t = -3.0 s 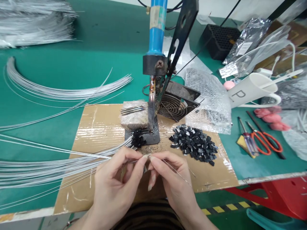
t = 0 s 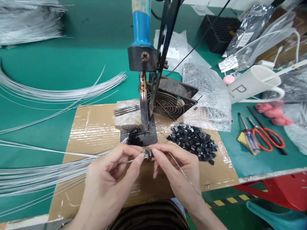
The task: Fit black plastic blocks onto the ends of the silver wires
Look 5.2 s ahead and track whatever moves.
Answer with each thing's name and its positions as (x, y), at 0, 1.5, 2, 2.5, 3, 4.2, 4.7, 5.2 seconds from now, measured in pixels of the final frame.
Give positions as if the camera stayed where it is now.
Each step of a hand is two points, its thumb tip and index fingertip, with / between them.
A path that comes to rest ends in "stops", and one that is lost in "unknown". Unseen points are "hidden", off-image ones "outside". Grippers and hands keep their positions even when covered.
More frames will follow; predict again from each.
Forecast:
small bunch of silver wires: (72, 154) (71, 147) (72, 144) (73, 140) (71, 140) (67, 139) stops
thin solder wire: (182, 172) (173, 166) (174, 166) (176, 162) (176, 162) (173, 163) stops
small black plastic block: (150, 154) (148, 144) (147, 139) stops
left hand: (142, 156)/(143, 159) (140, 147)/(141, 152) (140, 142)/(141, 145) (139, 138)/(141, 141) stops
right hand: (153, 151)/(148, 150) (165, 152)/(165, 163) (158, 150)/(164, 159) (158, 144)/(162, 154) (159, 144)/(162, 154) (157, 146)/(160, 155) stops

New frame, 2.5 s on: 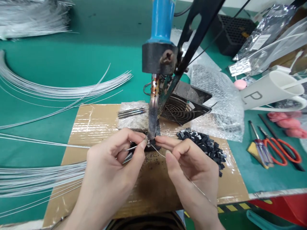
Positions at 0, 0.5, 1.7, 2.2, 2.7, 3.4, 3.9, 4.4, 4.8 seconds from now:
small bunch of silver wires: (72, 146) (70, 146) (66, 145) stops
thin solder wire: (185, 176) (186, 177) (182, 177) (182, 178) (182, 179) (182, 179) (182, 181) (181, 182) (180, 183)
right hand: (165, 153)/(170, 166) (165, 153)/(170, 166) (164, 156)/(167, 168) (163, 156)/(168, 168) (162, 156)/(166, 167) (162, 156)/(166, 168) stops

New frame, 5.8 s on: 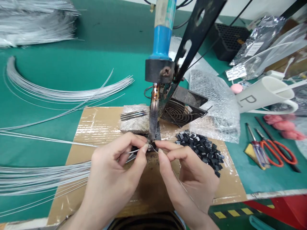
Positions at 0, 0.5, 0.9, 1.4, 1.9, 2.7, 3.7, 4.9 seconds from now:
small bunch of silver wires: (72, 143) (70, 143) (70, 144) (70, 146) (40, 173) hidden hidden hidden
small bunch of silver wires: hidden hidden hidden hidden hidden hidden (24, 108) (42, 157)
thin solder wire: (179, 180) (179, 180) (179, 179) (180, 180) (222, 172) (225, 169) (230, 173) (174, 198)
small black plastic block: (153, 146) (154, 146) (153, 147) (152, 148) (137, 152) hidden hidden hidden
left hand: (144, 149)/(148, 154) (145, 148)/(148, 154) (145, 149)/(148, 154) (143, 149)/(147, 153) (124, 153)/(128, 152) (112, 105)/(108, 97) (87, 68)/(87, 76) (119, 171)/(110, 185)
right hand: (161, 157)/(162, 164) (161, 156)/(162, 164) (161, 157)/(162, 165) (161, 156)/(164, 165) (206, 150)/(209, 158) (209, 148)/(213, 156) (217, 151)/(219, 158) (147, 186)/(147, 193)

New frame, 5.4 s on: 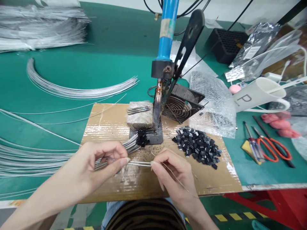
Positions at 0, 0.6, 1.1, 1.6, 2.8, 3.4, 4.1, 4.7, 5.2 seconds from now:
small bunch of silver wires: (70, 141) (81, 143) (85, 143) (85, 143) (85, 143) (83, 143) (83, 144) (84, 144) (85, 142)
thin solder wire: (173, 174) (186, 158) (177, 170) (178, 168) (176, 164) (178, 163) (177, 167) (178, 166) (179, 163)
left hand: (131, 163)/(125, 170) (147, 152)/(143, 163) (151, 153)/(148, 163) (148, 155)/(147, 164) (151, 155)/(149, 162) (152, 155)/(153, 165) (146, 155)/(145, 161) (149, 154)/(147, 162) (150, 156)/(148, 165)
right hand: (152, 163)/(156, 175) (189, 146)/(169, 150) (156, 156)/(149, 153) (156, 156)/(152, 158) (158, 152)/(154, 161) (165, 151)/(154, 153) (155, 154)/(152, 155) (156, 154)/(152, 156) (159, 155)/(158, 161)

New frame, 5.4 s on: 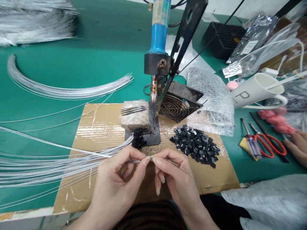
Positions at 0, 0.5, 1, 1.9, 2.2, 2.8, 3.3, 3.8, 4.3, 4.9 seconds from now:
small bunch of silver wires: (72, 149) (73, 149) (74, 151) (72, 150) (74, 151) (78, 149) (78, 149) (79, 146) (81, 140) (83, 135)
thin solder wire: (177, 165) (177, 169) (178, 168) (197, 168) (189, 167) (181, 170) (181, 171) (173, 160) (179, 164) (182, 159)
small black plastic block: hidden hidden hidden (172, 150) (162, 151) (152, 157) (152, 156) (154, 148) (152, 139) (152, 135)
left hand: (149, 159)/(147, 169) (148, 158)/(146, 165) (145, 157)/(143, 160) (139, 154)/(138, 160) (141, 155)/(143, 159) (148, 158)/(148, 164) (148, 156)/(150, 163) (147, 149)/(146, 154) (147, 142)/(146, 146) (147, 137)/(146, 140)
right hand: (155, 158)/(154, 166) (156, 156)/(153, 161) (163, 156)/(151, 158) (170, 151)/(171, 150) (163, 153)/(162, 152) (153, 156)/(150, 155) (154, 153)/(150, 152) (173, 152)/(169, 134) (164, 148)/(168, 157) (164, 145)/(168, 154)

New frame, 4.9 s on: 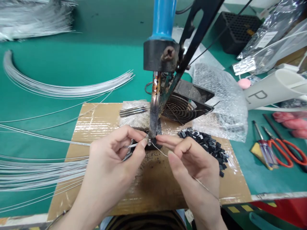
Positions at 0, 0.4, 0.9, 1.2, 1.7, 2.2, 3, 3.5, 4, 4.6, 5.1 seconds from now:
small bunch of silver wires: (72, 142) (71, 142) (68, 141) (69, 141) (68, 142) (68, 142) (63, 142) (61, 142) (62, 142) (60, 142) (59, 142)
thin solder wire: (188, 172) (189, 173) (189, 173) (188, 174) (188, 174) (187, 175) (185, 176) (184, 177) (183, 180) (180, 182) hidden
left hand: (147, 143)/(146, 146) (147, 141)/(147, 145) (146, 144)/(146, 146) (145, 143)/(147, 147) (145, 144)/(148, 147) (145, 144)/(147, 147) (147, 145)/(147, 149) (147, 145)/(147, 148) (147, 145)/(147, 149) (147, 145)/(148, 150) (146, 147)/(147, 153)
right hand: (167, 152)/(172, 165) (168, 152)/(173, 165) (168, 152)/(173, 165) (166, 153)/(172, 166) (166, 154)/(172, 166) (166, 153)/(171, 165) (165, 153)/(170, 166) (165, 153)/(169, 166) (162, 156)/(167, 167) (162, 158)/(164, 168) unknown

